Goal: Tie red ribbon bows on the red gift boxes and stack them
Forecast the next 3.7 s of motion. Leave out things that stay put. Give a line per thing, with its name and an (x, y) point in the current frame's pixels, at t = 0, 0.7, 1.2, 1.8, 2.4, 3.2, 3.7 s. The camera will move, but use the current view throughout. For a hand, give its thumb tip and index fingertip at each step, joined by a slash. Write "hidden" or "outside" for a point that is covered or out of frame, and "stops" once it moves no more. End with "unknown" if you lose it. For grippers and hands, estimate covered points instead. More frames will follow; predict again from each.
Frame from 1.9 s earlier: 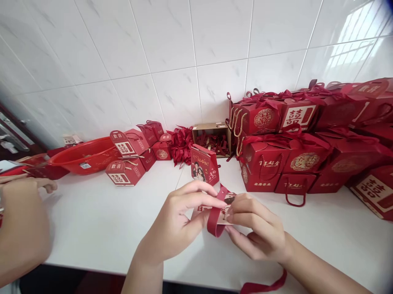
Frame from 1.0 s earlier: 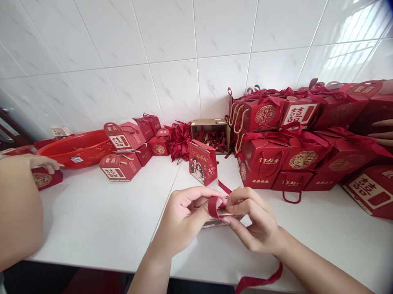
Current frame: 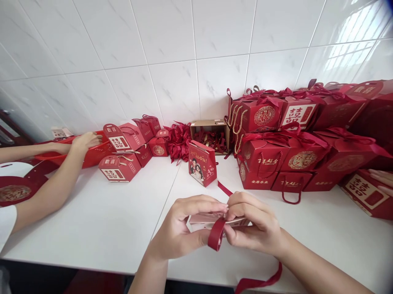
red gift box with cream top: (218, 222) (219, 221) (220, 220) (216, 215) (211, 202) (275, 60) (275, 60)
left hand: (219, 235)/(229, 212) (213, 215)/(211, 201) (216, 204)/(210, 191) (214, 210)/(211, 200) (197, 207)/(203, 194) unknown
right hand: (226, 225)/(227, 223) (224, 216)/(224, 206) (223, 213)/(224, 211) (239, 249)/(228, 201) (232, 226)/(245, 179) (309, 49)/(311, 21) (241, 183)/(232, 154)

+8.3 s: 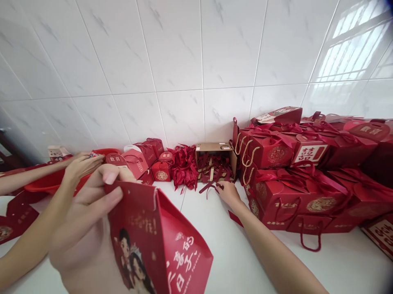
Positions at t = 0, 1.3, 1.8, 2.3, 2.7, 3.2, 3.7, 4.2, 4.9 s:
red bride-and-groom gift box: (157, 243) hidden hidden (271, 282) (220, 226) (234, 208) (237, 214) (244, 199) (229, 230)
short dark red handle strap: (215, 186) (278, 235) (277, 234) (276, 228) (294, 195) (247, 201) (245, 199) (244, 181) (207, 210)
right hand: (215, 185)/(216, 183) (275, 220)/(279, 218) (281, 227)/(282, 230) (269, 211)/(265, 215) (289, 187)/(303, 182) (241, 200)/(245, 199) (242, 204)/(248, 204) (247, 184)/(262, 192) (228, 230)/(242, 226)

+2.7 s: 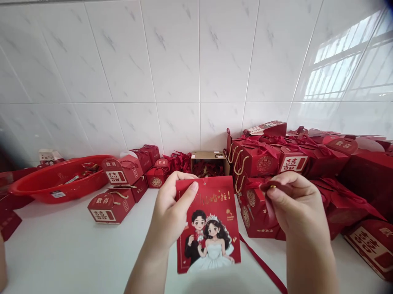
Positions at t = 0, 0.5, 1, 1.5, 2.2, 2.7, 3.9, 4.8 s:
red bride-and-groom gift box: (208, 225) (220, 208) (222, 214) (230, 202) (214, 227) (230, 214) (234, 208) (232, 207)
short dark red handle strap: (269, 198) (231, 203) (230, 201) (230, 185) (196, 210) (213, 228) (216, 214) (220, 225)
left hand: (198, 182)/(195, 184) (213, 202)/(218, 199) (215, 205)/(224, 203) (240, 208)/(217, 179) (189, 192)/(178, 191) (209, 215)/(221, 213) (219, 205)/(226, 205) (222, 214)/(234, 219)
right hand: (265, 190)/(276, 186) (227, 202)/(229, 201) (227, 206)/(232, 205) (232, 188)/(246, 196) (215, 229)/(227, 226) (223, 225)/(233, 226) (224, 221)/(236, 222) (229, 216)/(228, 207)

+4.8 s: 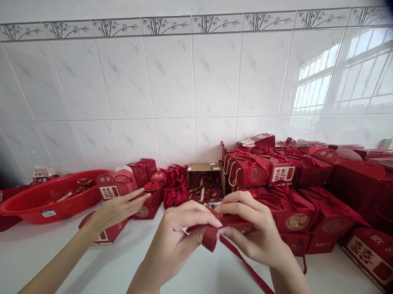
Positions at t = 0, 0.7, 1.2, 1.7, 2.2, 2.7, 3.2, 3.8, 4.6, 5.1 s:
red bride-and-groom gift box: (222, 219) (218, 215) (215, 231) (215, 234) (209, 233) (218, 241) (223, 243) (227, 209) (249, 124) (253, 143)
short dark red handle strap: (211, 237) (212, 253) (207, 252) (202, 240) (199, 231) (199, 209) (203, 206) (266, 178) (275, 115) (270, 136)
left hand: (213, 226)/(223, 230) (218, 246)/(220, 239) (216, 244)/(220, 239) (213, 242)/(222, 233) (205, 235)/(208, 203) (203, 212)/(209, 207) (210, 206)/(210, 197) (213, 224)/(204, 189) (171, 185)/(160, 173) (174, 189)/(163, 175)
right hand: (219, 228)/(218, 219) (227, 232)/(219, 230) (218, 240)/(213, 219) (213, 238)/(212, 229) (208, 233)/(207, 234) (208, 217)/(208, 214) (208, 216)/(210, 218) (253, 183)/(256, 190) (264, 117)/(264, 122) unknown

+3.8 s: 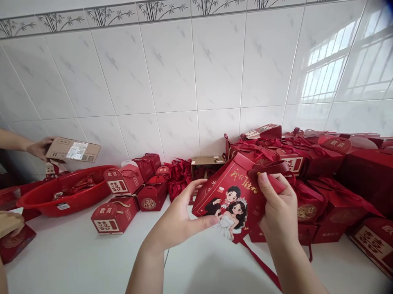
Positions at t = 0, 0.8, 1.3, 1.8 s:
red bride-and-groom gift box: (232, 200) (253, 114) (259, 133) (259, 133)
short dark red handle strap: (273, 168) (282, 102) (277, 125) (277, 125)
left hand: (219, 215)/(208, 181) (176, 178)/(164, 166) (178, 181)/(167, 168) (178, 198)/(174, 195)
right hand: (260, 174)/(263, 181) (270, 106)/(270, 110) unknown

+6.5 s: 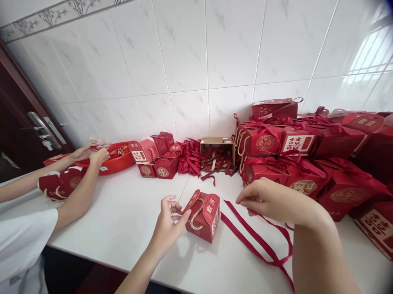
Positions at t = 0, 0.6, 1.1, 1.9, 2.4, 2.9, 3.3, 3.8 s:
red gift box with gold rope handle: (203, 216) (202, 222) (201, 222) (206, 231) (207, 231) (209, 233) (209, 234) (206, 230)
long red satin ribbon: (270, 245) (257, 239) (252, 238) (251, 240) (243, 235) (242, 236) (242, 237) (230, 220)
left hand: (187, 210)/(177, 199) (179, 243)/(183, 242) (173, 230)/(169, 216) (198, 219)/(207, 210) (203, 218)/(210, 214) (205, 218)/(210, 220) (193, 210)/(198, 213) (194, 221)/(192, 217)
right hand: (244, 202)/(241, 210) (234, 200)/(226, 201) (220, 206)/(209, 199) (217, 210)/(204, 197) (216, 212)/(198, 202) (214, 213)/(202, 206) (205, 210)/(204, 210) (227, 182)/(227, 185)

